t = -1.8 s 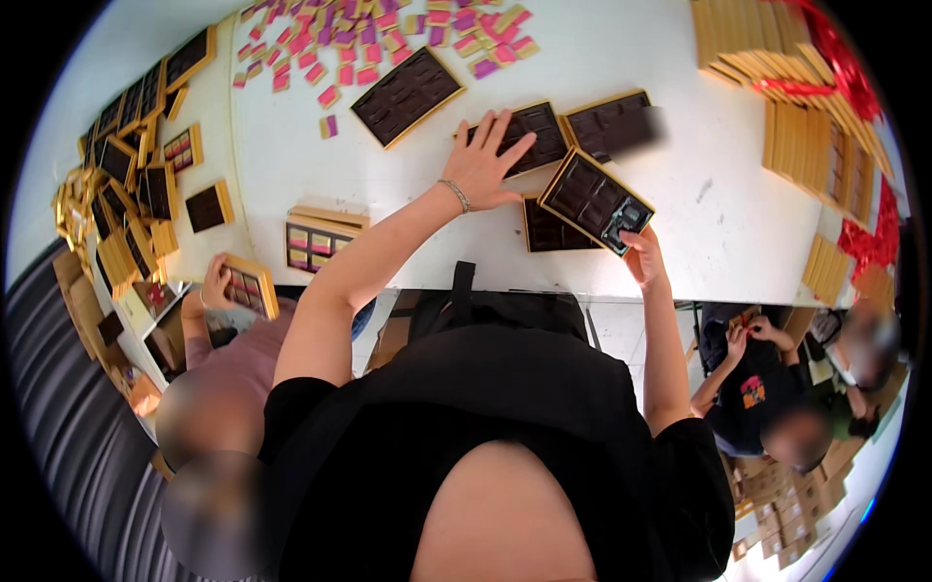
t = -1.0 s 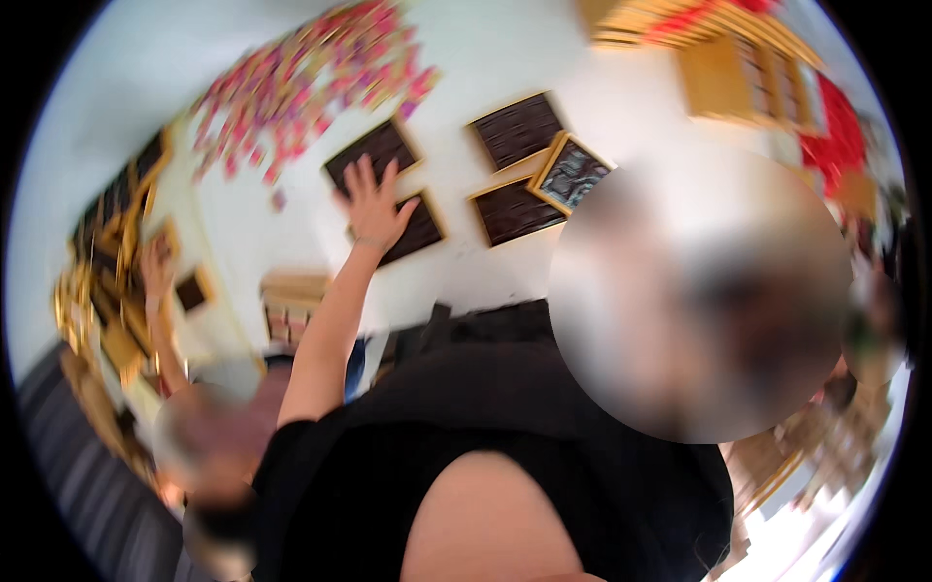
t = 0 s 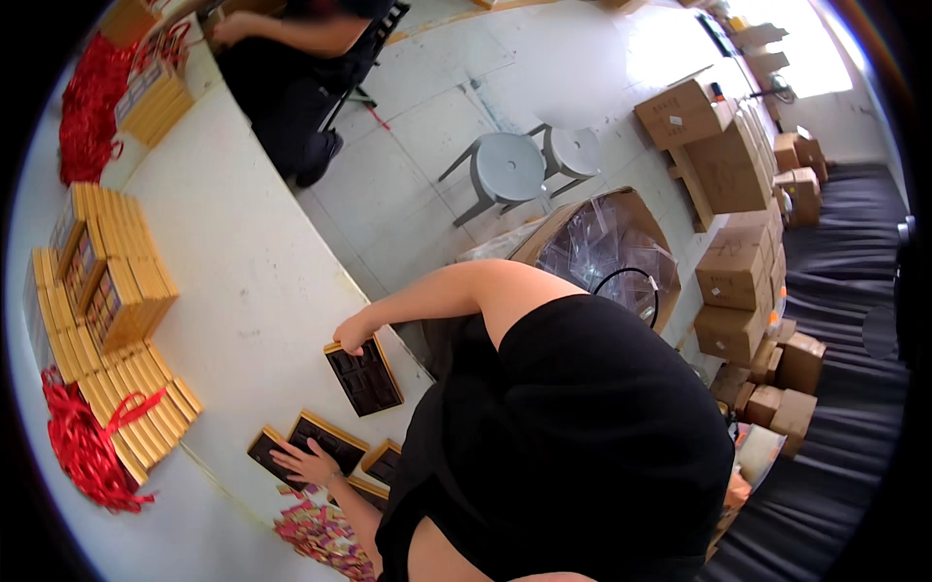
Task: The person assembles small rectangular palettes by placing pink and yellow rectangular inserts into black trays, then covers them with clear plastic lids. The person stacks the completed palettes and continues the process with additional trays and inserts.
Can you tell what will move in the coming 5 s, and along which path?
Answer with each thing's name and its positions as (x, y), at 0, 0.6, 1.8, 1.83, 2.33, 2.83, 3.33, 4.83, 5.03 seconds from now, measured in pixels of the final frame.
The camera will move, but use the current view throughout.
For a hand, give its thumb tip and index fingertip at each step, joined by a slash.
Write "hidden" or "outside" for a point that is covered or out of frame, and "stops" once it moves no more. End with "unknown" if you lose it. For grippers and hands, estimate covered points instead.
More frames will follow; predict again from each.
black tray with gold rim: (364, 375) (354, 446) (341, 477) stops
black tray with gold rim: (367, 522) (365, 504) (355, 495) stops
black tray with gold rim: (278, 455) (281, 519) stops
purple and yellow insert: hidden hidden hidden hidden hidden hidden (355, 531) (376, 507) (374, 502)
purple and yellow insert: hidden hidden hidden hidden hidden (308, 543) (326, 533) (366, 524) (357, 519)
left hand: (306, 439)/(277, 443) (394, 475)/(377, 494) (386, 522)/(375, 545) (379, 524)/(370, 547) (332, 538)/(326, 547) (322, 539)/(317, 544) (358, 519)/(344, 525) (391, 471)/(376, 494) (387, 464)/(374, 489)
right hand: (361, 357)/(348, 354) (373, 396)/(331, 411) (289, 479)/(268, 496) (290, 482)/(269, 498) (303, 528)/(294, 533) (296, 523)/(292, 521) (315, 501)/(310, 503) (388, 479)/(360, 492) (384, 474)/(360, 486)

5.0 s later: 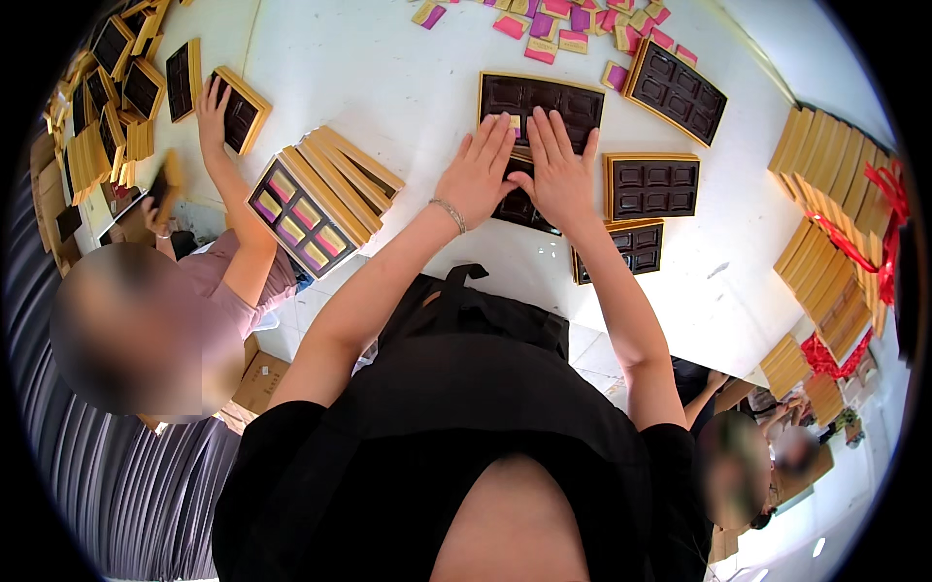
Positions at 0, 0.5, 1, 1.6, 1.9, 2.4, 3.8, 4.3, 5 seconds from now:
purple and yellow insert: (510, 127) (563, 156) (572, 140) stops
purple and yellow insert: (550, 128) (606, 151) stops
purple and yellow insert: (616, 77) (616, 77) (625, 67) (632, 168) (625, 163) (637, 154) stops
purple and yellow insert: hidden hidden hidden hidden (546, 165) (523, 226) (539, 230) stops
purple and yellow insert: hidden hidden hidden hidden hidden hidden (631, 217) (619, 225) (601, 237)
purple and yellow insert: hidden hidden hidden hidden hidden hidden (598, 164) (599, 210) (571, 233)
left hand: (515, 185)/(510, 130) (568, 211)/(564, 158) (539, 21)/(529, 9) (532, 34)/(529, 18) (519, 165)/(533, 158) (501, 241)/(514, 228) (576, 156)/(600, 143) (567, 232)/(599, 213) (502, 10)/outside
right hand: (513, 170)/(532, 122) (632, 88)/(638, 67) (627, 63)/(618, 46) (631, 168)/(642, 153) (596, 197)/(621, 158) (543, 264)/(552, 227) (632, 209)/(642, 200) (594, 242)/(617, 214) outside

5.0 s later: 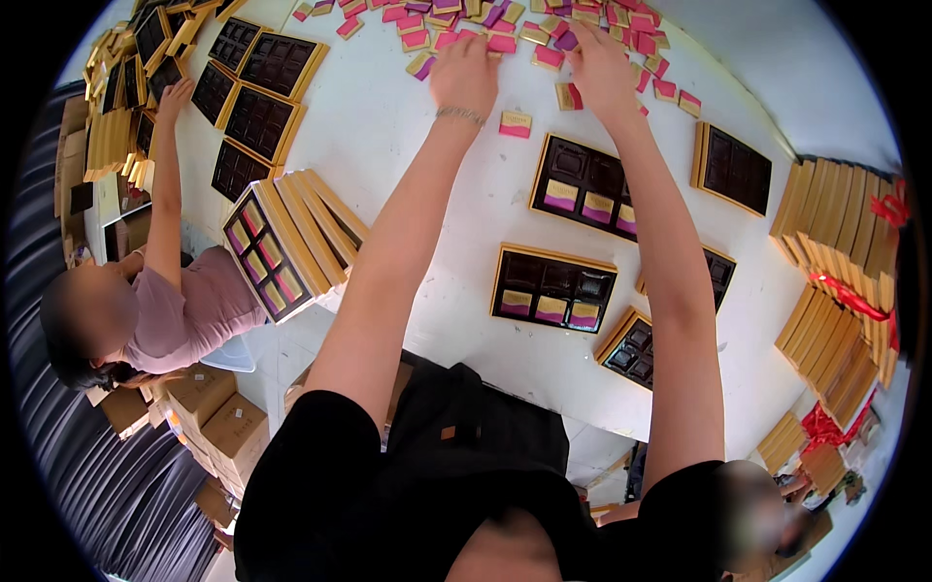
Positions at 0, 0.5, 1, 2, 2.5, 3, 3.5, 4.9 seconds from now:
purple and yellow insert: hidden (518, 95) (639, 192) (656, 266) (660, 294) stops
purple and yellow insert: (566, 41) (598, 90) (709, 240) (679, 285) (683, 303) stops
purple and yellow insert: hidden hidden hidden hidden (567, 37) (577, 58) (614, 85) hidden
purple and yellow insert: hidden hidden hidden hidden hidden hidden (687, 103) (727, 299)
left hand: (501, 69)/(497, 52) (515, 106)/(515, 83) (634, 195)/(637, 179) (643, 337)/(661, 279) (557, 47)/(562, 26) (568, 61)/(564, 45) (600, 73)/(611, 56) (636, 180)/(670, 169)
right hand: (577, 56)/(576, 38) (611, 76)/(603, 72) (715, 218)/(709, 212) (662, 327)/(682, 288) (656, 115)/(659, 85) (606, 67)/(606, 50) (687, 110)/(689, 88) (717, 305)/(732, 306)

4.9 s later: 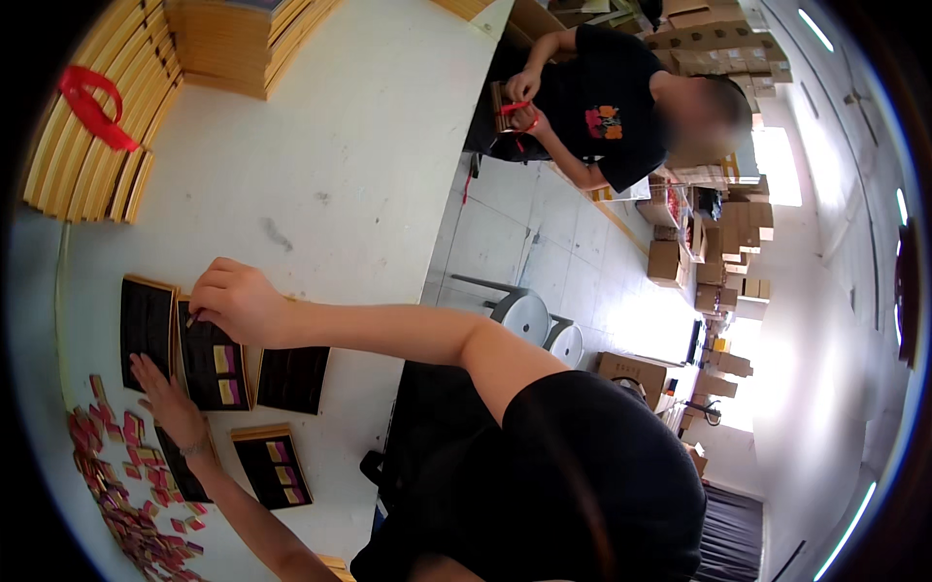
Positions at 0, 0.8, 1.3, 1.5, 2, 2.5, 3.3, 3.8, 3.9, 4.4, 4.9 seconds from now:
purple and yellow insert: (194, 316) (160, 313) (158, 324) stops
purple and yellow insert: hidden hidden hidden hidden hidden (103, 441) (164, 278) (160, 293) (160, 293) (161, 287) (165, 279)
purple and yellow insert: hidden hidden hidden hidden (118, 442) (130, 472) (211, 331) (232, 314) (236, 308) (234, 329) (234, 329)
left hand: (166, 376)/(142, 352) (208, 345)/(152, 342) (115, 439)/(95, 455) (127, 435)/(105, 437) (119, 442)/(115, 450) (128, 472)/(118, 468) (211, 332)/(200, 329) (267, 341)/(221, 337) (280, 340)/(223, 333) (210, 392)/(161, 403) (150, 463)/(129, 470)
right hand: (209, 315)/(198, 304) (201, 304)/(163, 320) (140, 345)/(118, 366) (114, 417)/(104, 430) (127, 436)/(97, 431) (103, 443)/(97, 437) (156, 267)/(146, 285) (250, 310)/(208, 305) (273, 320)/(229, 303) (191, 317)/(148, 287) (124, 458)/(111, 467)

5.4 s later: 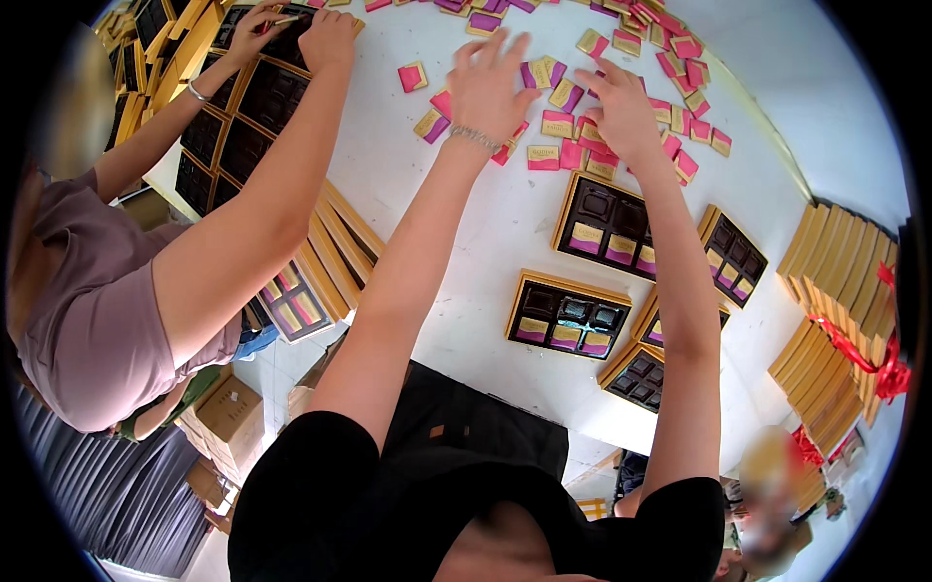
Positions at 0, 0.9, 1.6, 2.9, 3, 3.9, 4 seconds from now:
purple and yellow insert: (534, 74) (614, 383) hidden (589, 403) stops
purple and yellow insert: (566, 96) (650, 394) (651, 392) (612, 408) stops
left hand: (523, 82)/(522, 48) (606, 379)/(612, 371) (602, 384)/(624, 376) (579, 359)/(605, 342) (528, 138)/(535, 111) (638, 356)/(652, 345) (628, 370)/(644, 361)
right hand: (598, 104)/(585, 76) (647, 396)/(659, 378) (651, 392)/(656, 384) (636, 386)/(656, 366) (648, 252)/(661, 231) (655, 412)/(668, 407) (640, 413)/(656, 409)

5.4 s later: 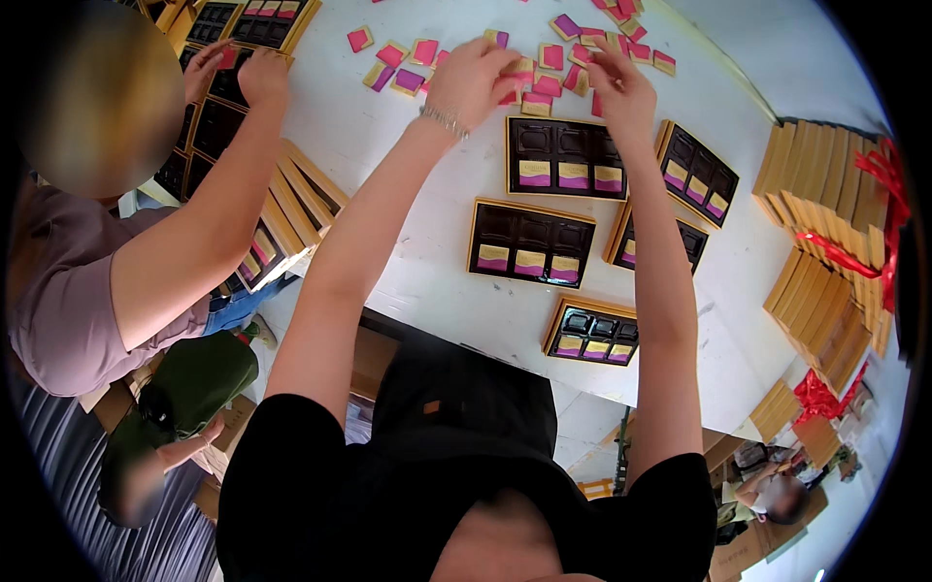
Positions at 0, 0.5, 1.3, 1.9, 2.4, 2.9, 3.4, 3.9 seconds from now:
pink and yellow insert: (515, 73) (537, 138) (523, 148) (511, 156) stops
pink and yellow insert: (600, 61) (583, 128) (565, 145) (551, 159) stops
pink and yellow insert: hidden hidden (602, 103) (602, 103) (602, 100) (586, 157) (590, 162) (594, 166)
pink and yellow insert: hidden hidden hidden hidden (513, 114) (478, 242) (498, 239) (499, 226)
left hand: (521, 88)/(521, 65) (535, 152)/(538, 123) (534, 225)/(522, 152) (492, 158)/(494, 111) (519, 128)/(516, 106) (479, 247)/(485, 221) (497, 247)/(501, 230) (506, 234)/(486, 207)
right hand: (591, 69)/(590, 44) (584, 124)/(585, 108) (531, 217)/(552, 153) (552, 152)/(552, 115) (586, 111)/(600, 111) (566, 195)/(586, 152) (539, 117)/(545, 99) (545, 100)/(540, 88)

